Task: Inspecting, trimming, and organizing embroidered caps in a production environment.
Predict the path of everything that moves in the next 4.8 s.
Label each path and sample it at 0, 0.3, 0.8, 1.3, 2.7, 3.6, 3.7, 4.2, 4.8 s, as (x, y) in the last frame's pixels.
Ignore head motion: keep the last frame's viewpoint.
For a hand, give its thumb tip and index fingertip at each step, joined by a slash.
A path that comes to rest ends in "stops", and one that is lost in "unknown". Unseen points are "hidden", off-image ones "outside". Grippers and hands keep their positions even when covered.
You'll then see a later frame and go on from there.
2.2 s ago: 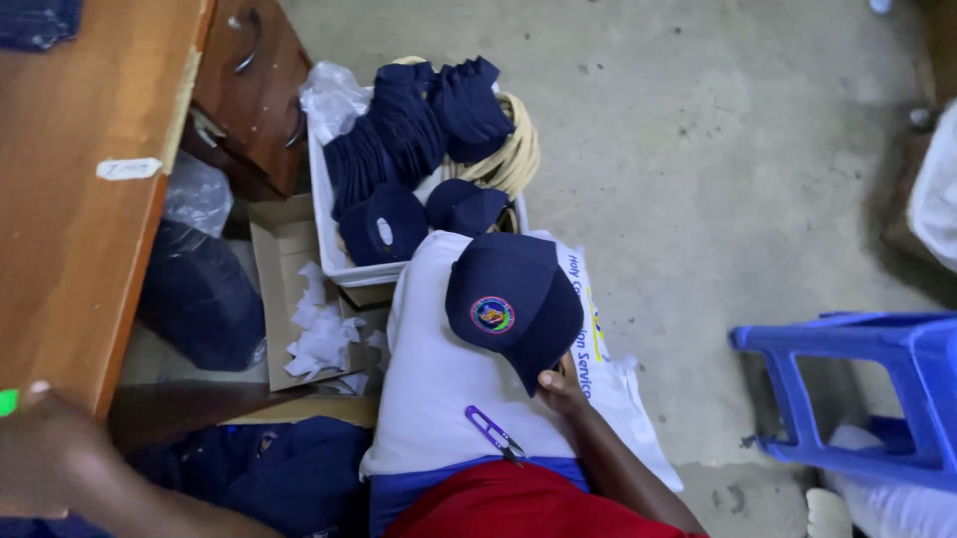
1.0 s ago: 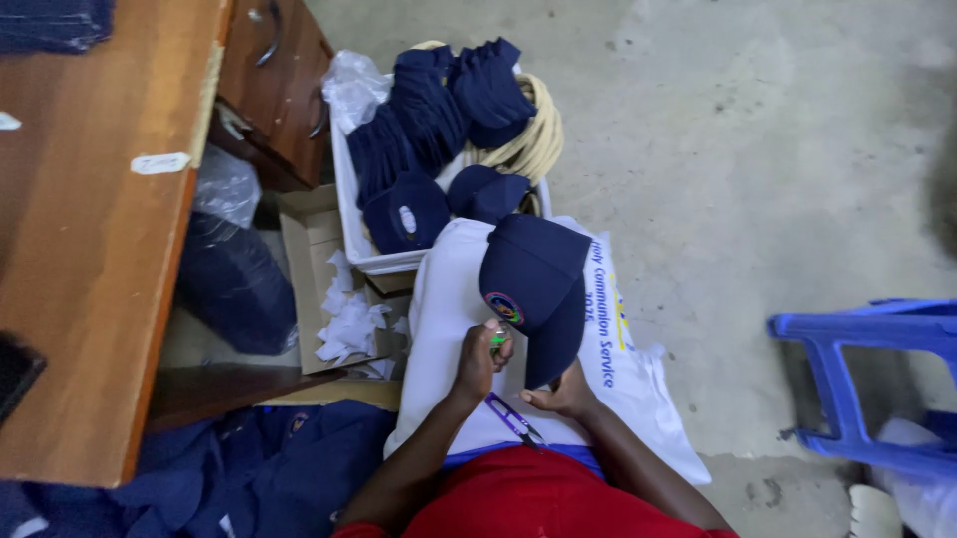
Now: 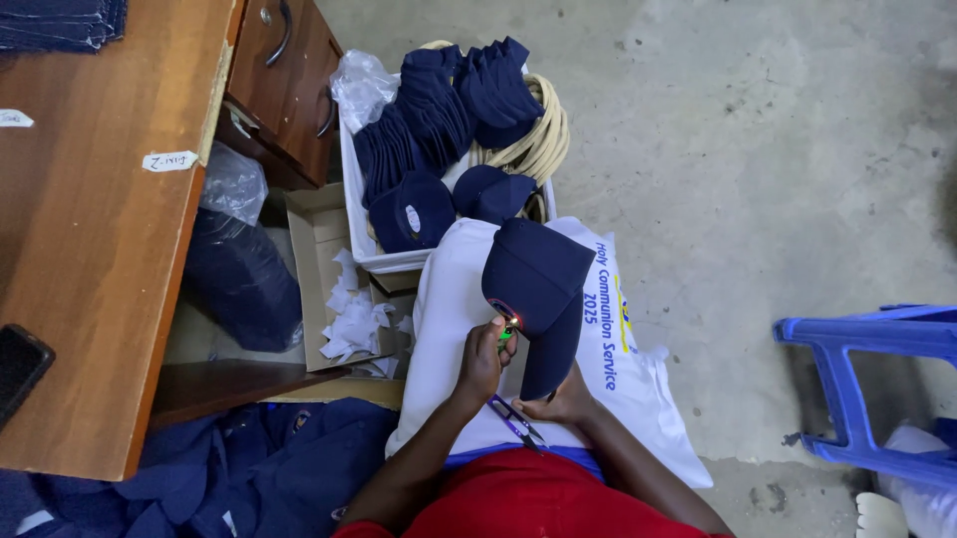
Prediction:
green lighter: (505, 335) (500, 332) (514, 336) (495, 328) (153, 339) (98, 406) stops
navy cap with round embroidered logo: (535, 299) (536, 298) (542, 294) (540, 292) (558, 297) (540, 307) (532, 307) (524, 308) (524, 310)
purple thread snips: (517, 423) (517, 423) (517, 423) (517, 423) (517, 423) (484, 360) (480, 353) (461, 316) (462, 319)
left hand: (501, 318)/(512, 351) (495, 316)/(507, 351) (508, 322)/(511, 360) (490, 313)/(498, 346) (162, 351)/(129, 335) (503, 404)/(512, 407) (489, 381)/(505, 379) (477, 330)/(477, 300) (477, 332)/(480, 306)
right hand: (512, 401)/(526, 366) (510, 404)/(526, 375) (516, 392)/(531, 369) (530, 387)/(537, 359) (608, 332)/(590, 301) (593, 337)/(581, 301) (586, 334)/(573, 297) (569, 341)/(559, 301) (572, 344)/(561, 300)

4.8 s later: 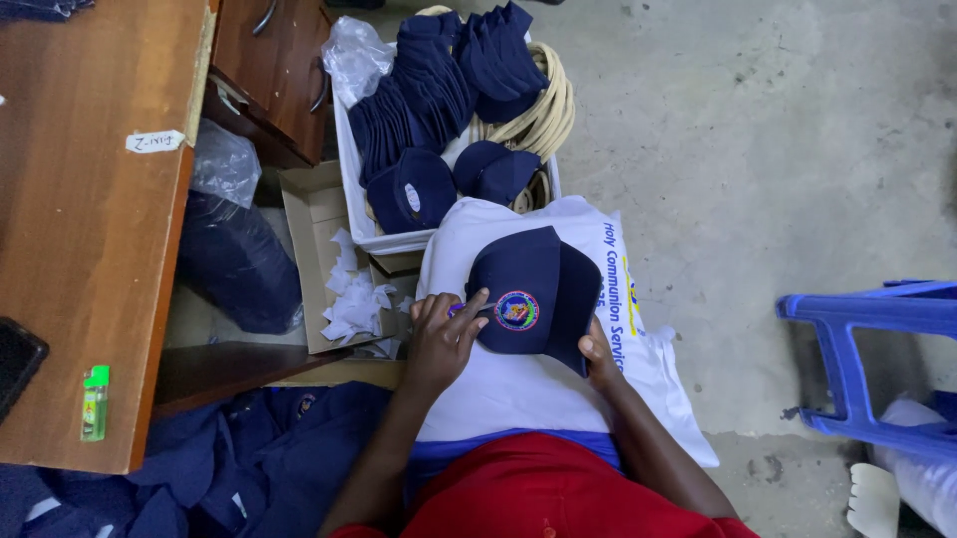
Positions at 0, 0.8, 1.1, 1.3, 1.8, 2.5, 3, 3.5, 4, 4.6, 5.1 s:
navy cap with round embroidered logo: (532, 296) (515, 294) (518, 298) (491, 311) (492, 322) (268, 511) outside hidden hidden hidden hidden
navy cap with round embroidered logo: (410, 191) (410, 191) (410, 191) (410, 191) (410, 191) (410, 191) (410, 191) (410, 191) (419, 193) (512, 219) (532, 283)
purple thread snips: (470, 308) (481, 337) (422, 292) (408, 305) (370, 340) (309, 396) (350, 362) hidden hidden (486, 256) (487, 330)
left hand: (485, 320)/(488, 293) (498, 323)/(500, 326) (434, 283)/(441, 260) (435, 292)/(442, 282) (441, 284)/(443, 271) (291, 422)/(308, 398) (340, 371)/(351, 361) (407, 194)/(409, 188) (387, 172)/(394, 173) (486, 259)/(479, 260) (511, 301)/(533, 305)
right hand: (582, 331)/(570, 285) (565, 362)/(548, 304) (545, 397)/(543, 322) (504, 400)/(481, 352) (505, 429)/(499, 362) (499, 398)/(481, 358) (491, 384)/(479, 360) (505, 325)/(500, 322) (514, 300)/(507, 305) (487, 348)/(514, 277) (567, 360)/(548, 308)

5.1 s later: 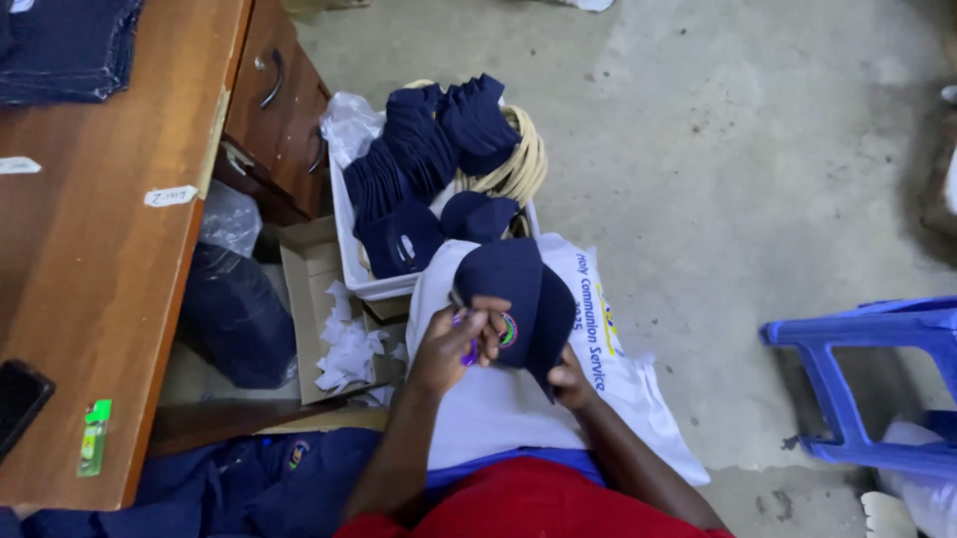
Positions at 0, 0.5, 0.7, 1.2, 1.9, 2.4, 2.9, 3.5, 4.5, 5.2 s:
purple thread snips: (467, 336) (452, 327) (486, 338) (495, 345) (491, 345) (492, 342) stops
left hand: (488, 311)/(509, 316) (462, 329)/(448, 298) (502, 348)/(490, 317) (509, 350)/(494, 326) (504, 345)/(495, 318) stops
right hand: (547, 371)/(528, 326) (563, 362)/(537, 321) (549, 380)/(530, 319) (549, 393)/(541, 318) stops

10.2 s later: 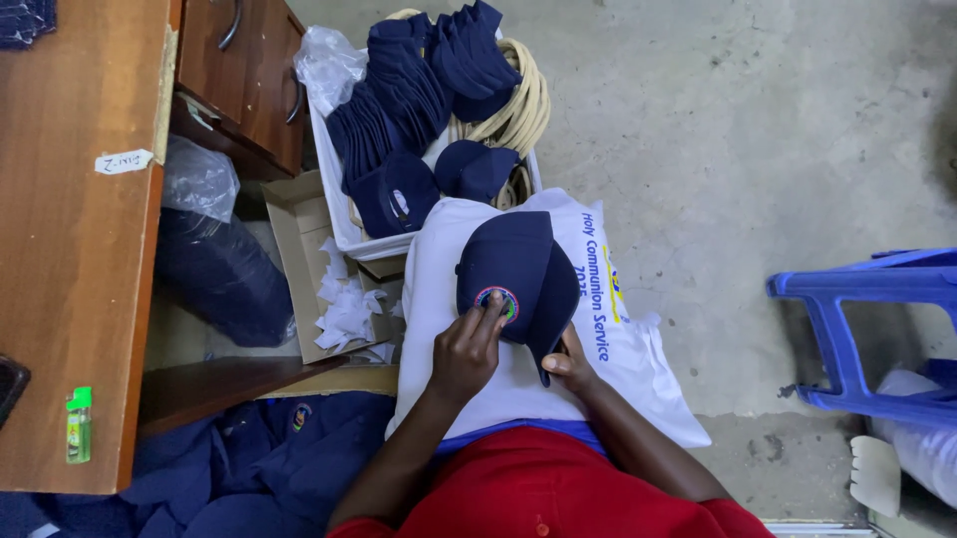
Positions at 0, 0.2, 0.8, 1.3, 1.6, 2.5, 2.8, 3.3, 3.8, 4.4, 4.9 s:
purple thread snips: (499, 314) (500, 313) (498, 315) (497, 312) (476, 318) (475, 309) (490, 322) (469, 297) stops
left hand: (505, 319)/(501, 293) (502, 315)/(502, 293) (500, 317)/(497, 292) (498, 314)/(496, 291) (489, 314)/(481, 284) (487, 310)/(477, 287) (502, 323)/(495, 301) (482, 312)/(494, 294) stops
right hand: (536, 356)/(542, 291) (538, 354)/(542, 290) (539, 360)/(543, 293) (538, 352)/(539, 291) (540, 335)/(534, 282) (582, 302)/(558, 272) (587, 302)/(560, 278) (581, 289)/(562, 268) (586, 286)/(572, 266) (586, 279)/(562, 269) (584, 283)/(561, 275)

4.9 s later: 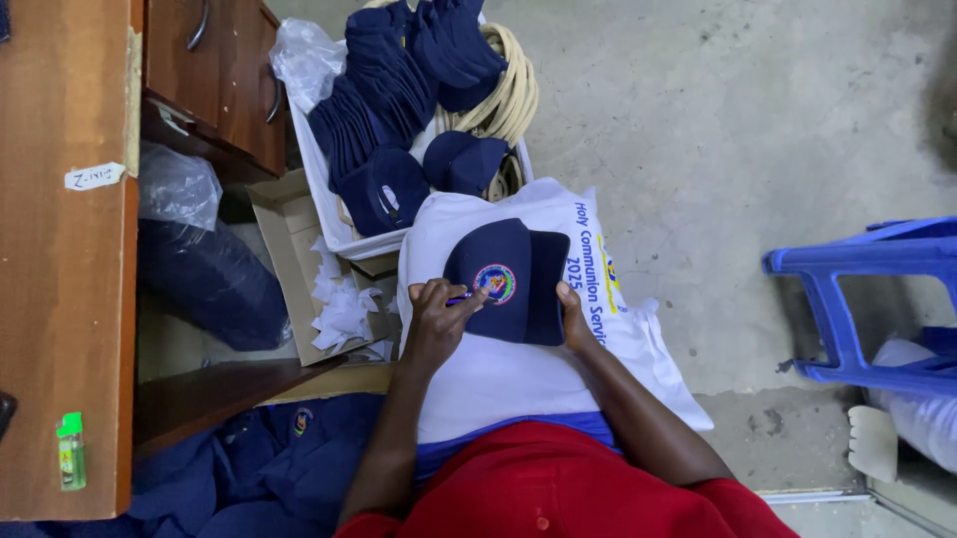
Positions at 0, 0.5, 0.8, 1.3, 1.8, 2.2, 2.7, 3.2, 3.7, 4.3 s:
navy cap with round embroidered logo: (505, 281) (507, 283) (507, 283) (503, 281) (506, 282) (504, 284) (500, 287) (387, 351) (200, 536) (200, 536)
purple thread snips: (461, 299) (462, 299) (461, 300) (458, 300) (462, 298) (435, 300) (404, 302) (287, 389) hidden hidden
left hand: (478, 307)/(487, 296) (480, 308)/(489, 295) (480, 308)/(489, 295) (477, 308)/(484, 290) (475, 301)/(478, 284) (443, 300)/(447, 294) (410, 287)/(416, 271) (321, 369)/(316, 342) (198, 467)/(205, 471) (316, 360)/(316, 363)
right hand: (580, 277)/(556, 270) (574, 277)/(550, 264) (572, 278)/(550, 264) (553, 292)/(534, 260) (551, 310)/(529, 267) (563, 303)/(544, 259) (545, 327)/(529, 289) (484, 388)/(487, 379) (484, 367)/(464, 344) (492, 335)/(477, 323)

